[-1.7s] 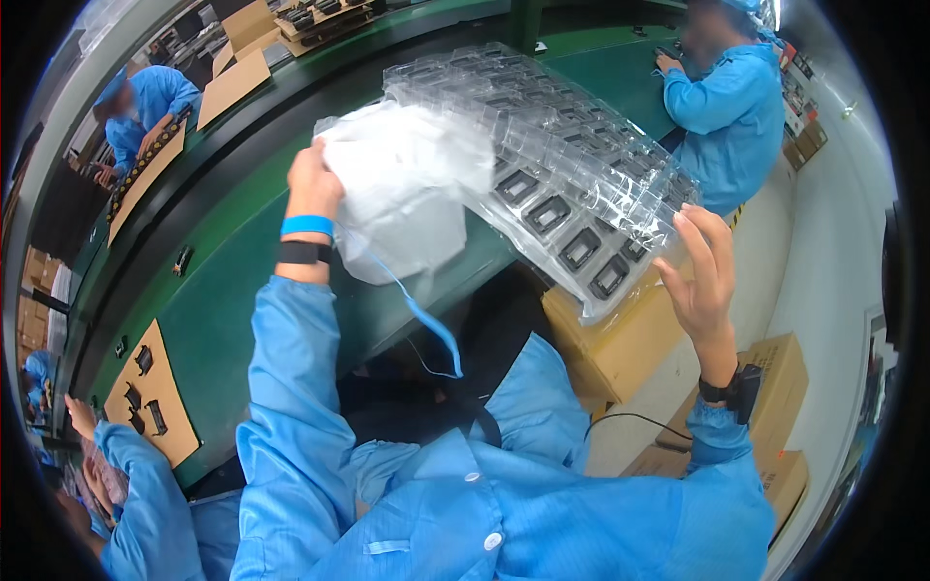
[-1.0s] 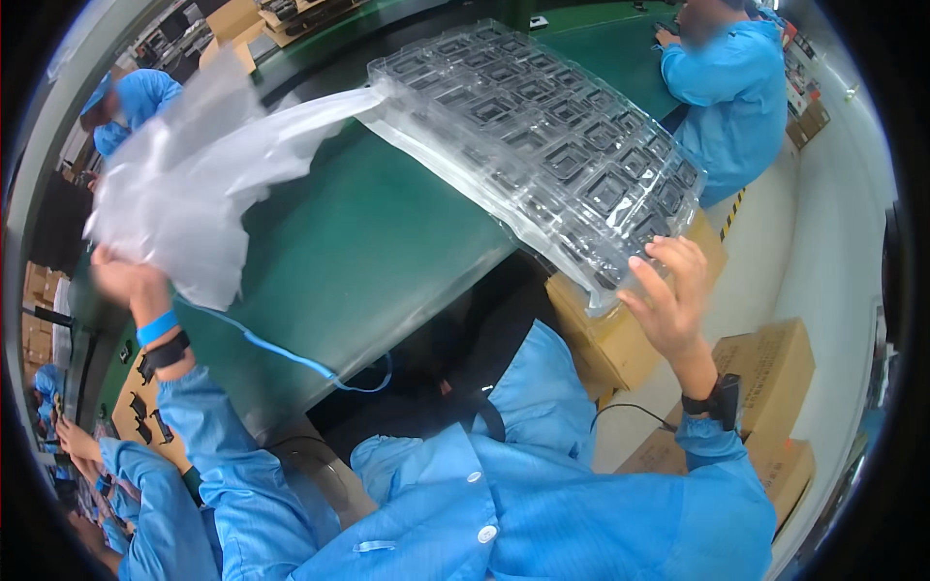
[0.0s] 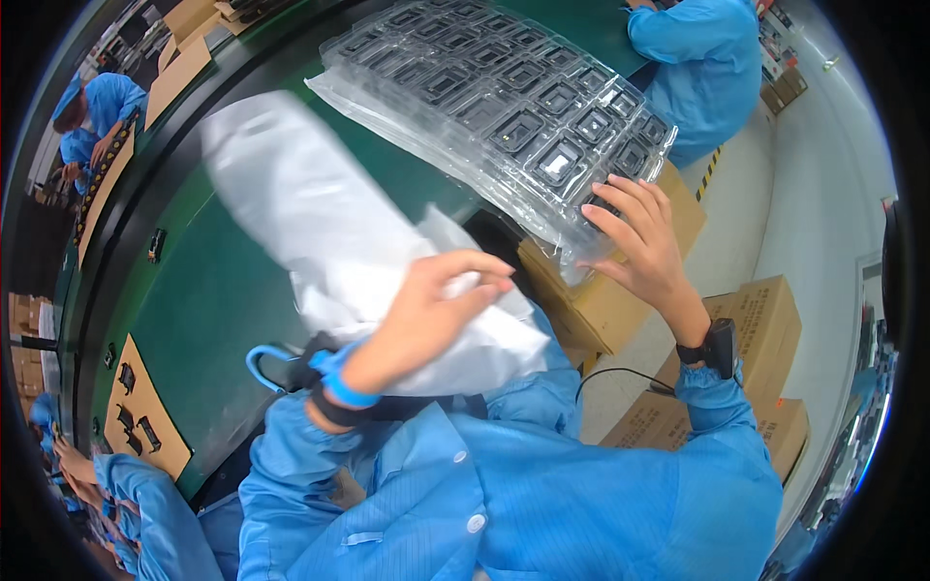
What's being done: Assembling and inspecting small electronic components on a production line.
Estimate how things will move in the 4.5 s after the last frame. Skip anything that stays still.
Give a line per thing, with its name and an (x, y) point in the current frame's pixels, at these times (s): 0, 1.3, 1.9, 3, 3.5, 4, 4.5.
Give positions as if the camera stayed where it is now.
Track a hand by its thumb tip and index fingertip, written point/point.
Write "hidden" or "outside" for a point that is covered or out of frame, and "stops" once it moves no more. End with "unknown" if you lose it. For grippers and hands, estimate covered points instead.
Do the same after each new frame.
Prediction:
white foam sheet: (363, 254) (408, 211) (407, 217) (393, 238) (397, 270) (190, 250) (118, 350)
white foam sheet: (421, 145) (421, 145) (420, 124) (394, 152) (370, 154) (248, 154) (130, 218)
clear plastic tray: (516, 102) (520, 99) (522, 106) (524, 94) (516, 96) (506, 93) (482, 110)
left hand: (497, 292)/(511, 274) (507, 193)/(527, 198) (520, 195)/(527, 200) (453, 220)/(465, 208) (314, 211)/(319, 202) (121, 254)/(128, 236) (72, 390)/(62, 376)
right hand: (592, 262)/(590, 210) (600, 254)/(650, 187) (662, 188)/(628, 178) (661, 169)/(644, 150) (650, 165)/(637, 145) (655, 169)/(636, 145) (606, 185)/(598, 166)

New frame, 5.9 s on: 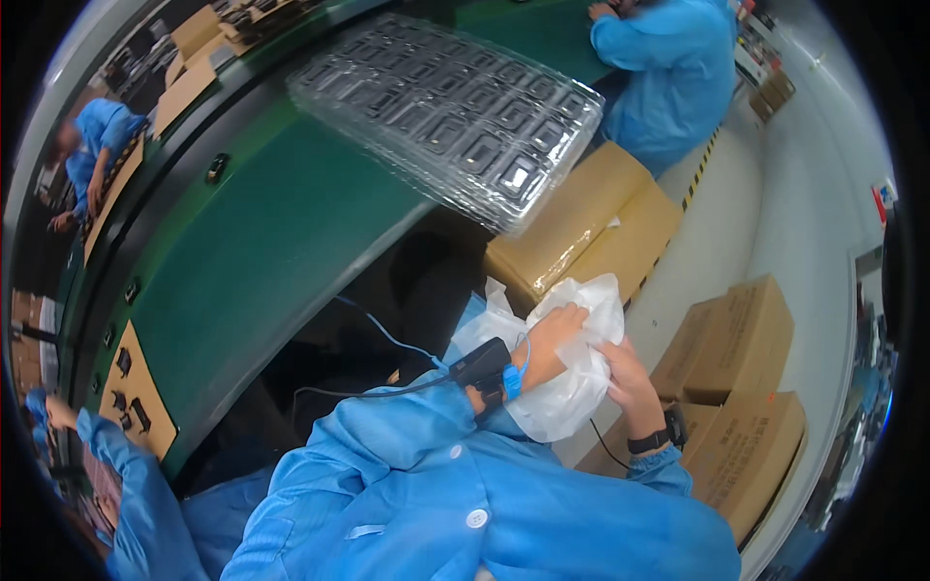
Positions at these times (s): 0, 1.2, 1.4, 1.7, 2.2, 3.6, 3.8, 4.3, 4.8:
white foam sheet: (559, 370) hidden hidden (618, 242) hidden hidden hidden hidden hidden
black electronic module: (218, 168) (218, 168) (218, 168) (218, 168) (218, 168) (229, 179) (226, 203) (231, 210) (241, 207)
left hand: (578, 339)/(581, 331) (544, 248)/(544, 231) (579, 255)/(582, 236) (574, 261)/(575, 237) (542, 344)/(539, 328) (204, 190)/(198, 181) (197, 211)/(193, 204) (205, 206)/(199, 204) (210, 204)/(204, 202)
right hand: (601, 336)/(593, 318) (541, 226)/(538, 206) (572, 242)/(570, 226) (582, 258)/(575, 245) (500, 148)/(502, 128) (235, 151)/(239, 143) (235, 169)/(241, 143) (239, 157)/(239, 154) (230, 192)/(231, 187)

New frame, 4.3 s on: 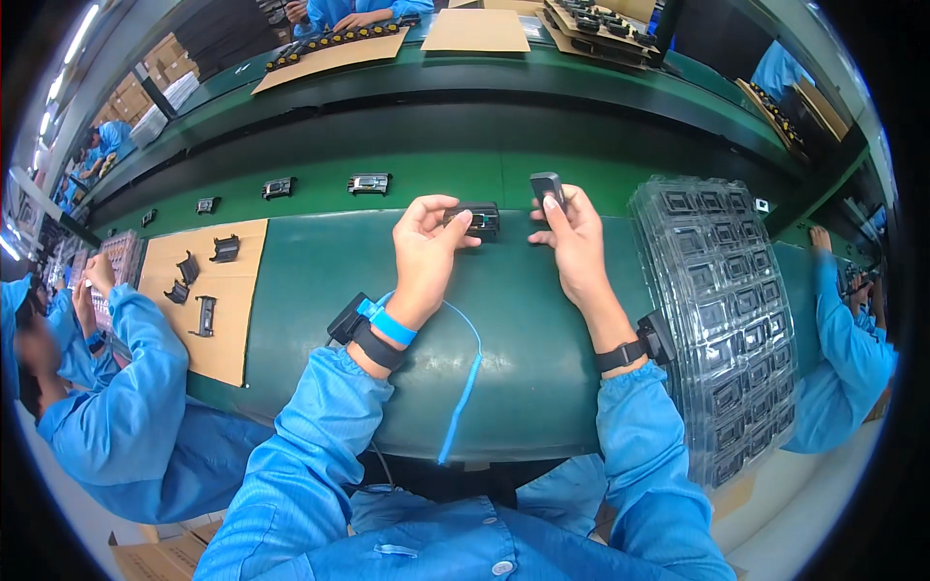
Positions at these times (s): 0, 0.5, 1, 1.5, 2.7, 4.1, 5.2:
black electronic module: (472, 221) (487, 229) (495, 228) (491, 226) (495, 233) stops
gray cover with window: (548, 195) (535, 199) (535, 199) (535, 199) (497, 225) stops
left hand: (467, 213)/(459, 199) (477, 219)/(469, 207) (481, 223)/(473, 208) (501, 231)/(488, 210) (487, 220)/(496, 208) (497, 234)/(502, 207) (493, 232)/(499, 208)
right hand: (542, 199)/(539, 190) (506, 226)/(505, 214) (503, 229)/(507, 214) (529, 215)/(523, 209) (513, 237)/(516, 210) (520, 228)/(522, 195) (518, 228)/(518, 205)

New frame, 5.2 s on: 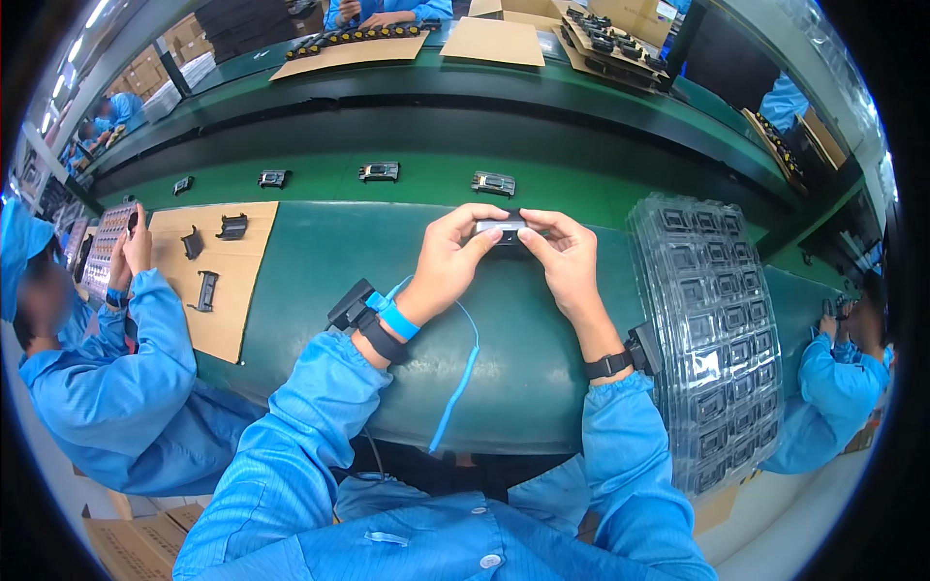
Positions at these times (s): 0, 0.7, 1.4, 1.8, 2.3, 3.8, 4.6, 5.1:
clear plastic tray: (708, 331) (708, 331) (708, 331) (708, 331) (708, 331) (702, 350) (705, 340) (705, 340)
black electronic module: (501, 234) (597, 196) stops
gray cover with window: (501, 227) (597, 193) stops
black electronic module: (494, 183) (501, 186) (471, 223) (480, 221) (497, 224) (493, 243) (463, 243) (461, 236)
gray cover with window: hidden hidden hidden hidden hidden hidden (706, 428) (702, 392)
left hand: (499, 234)/(505, 211) (459, 214)/(452, 186) (481, 212)/(480, 196) (476, 214)/(475, 195) (475, 216)/(473, 197) (484, 223)/(479, 207) (492, 222)/(484, 205) (490, 216)/(486, 203)
right hand: (521, 232)/(523, 211) (515, 194)/(522, 166) (496, 225)/(494, 198) (499, 219)/(497, 201) (490, 220)/(491, 203) (735, 475)/(744, 468) (687, 425)/(705, 426) (693, 405)/(708, 383)

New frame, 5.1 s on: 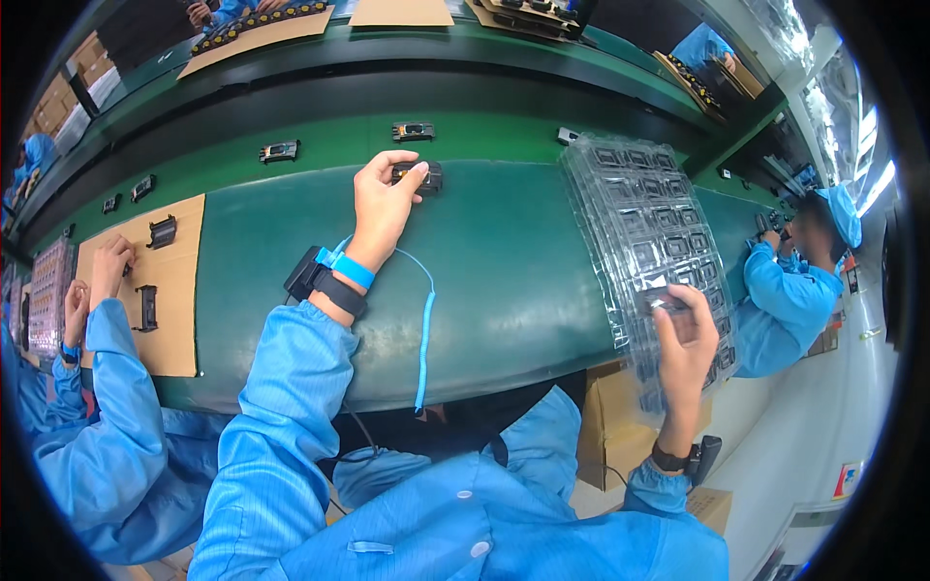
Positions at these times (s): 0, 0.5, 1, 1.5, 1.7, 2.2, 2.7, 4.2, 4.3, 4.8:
black electronic module: (416, 176) (411, 171) (423, 164) (448, 167) (445, 170) (448, 168) (479, 132) (571, 127) stops
gray cover with window: (664, 299) (462, 157) (455, 157) (450, 159) (448, 160) (451, 158) (478, 127) (573, 124) stops
black electronic module: (413, 131) (413, 131) (413, 131) (413, 131) (413, 131) (413, 131) hidden (429, 168) stops
left hand: (424, 168)/(418, 156) (427, 171)/(411, 153) (413, 173)/(411, 157) (402, 159)/(414, 157) (407, 162)/(417, 157) (417, 170)/(423, 155) (419, 165)/(408, 146) (409, 166)/(410, 154) stops
right hand: (658, 313)/(667, 290) (485, 167)/(480, 158) (460, 168)/(449, 161) (444, 174)/(436, 165) (445, 174)/(436, 164) (445, 177)/(443, 157) (493, 139)/(494, 125) (437, 171)/(428, 154) (436, 172)/(427, 155) (429, 173)/(424, 158)

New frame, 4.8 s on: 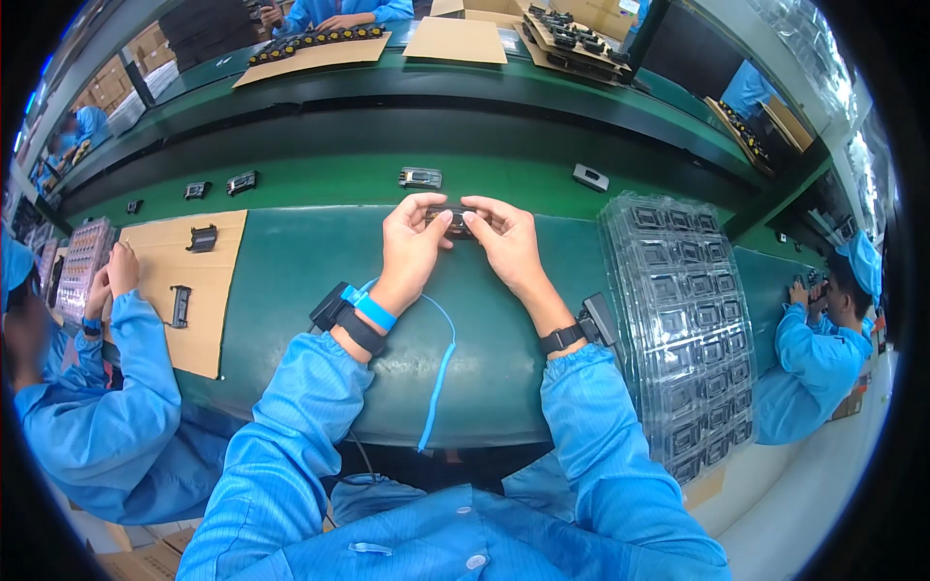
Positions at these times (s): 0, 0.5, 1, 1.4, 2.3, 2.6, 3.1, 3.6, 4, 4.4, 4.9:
black electronic module: (455, 222) (494, 233) (482, 247) (471, 251) (462, 247) (450, 243) (458, 243) (465, 220) (492, 213) (485, 219) (484, 220)
gray cover with window: hidden hidden hidden hidden (714, 316) (677, 357) (489, 244) (459, 222) stops
left hand: (449, 214)/(447, 196) (473, 226)/(469, 203) (465, 226)/(462, 208) (468, 228)/(463, 208) (470, 227)/(465, 208) (461, 225)/(457, 207) (444, 196)/(461, 206) (443, 205)/(451, 199) stops
right hand: (467, 219)/(463, 203) (475, 224)/(473, 209) (595, 441)/(600, 422) (692, 317)/(705, 315) (700, 305)/(712, 305) (678, 358)/(684, 344) (501, 243)/(498, 233) (469, 230)/(470, 210) (467, 240)/(470, 207) stops

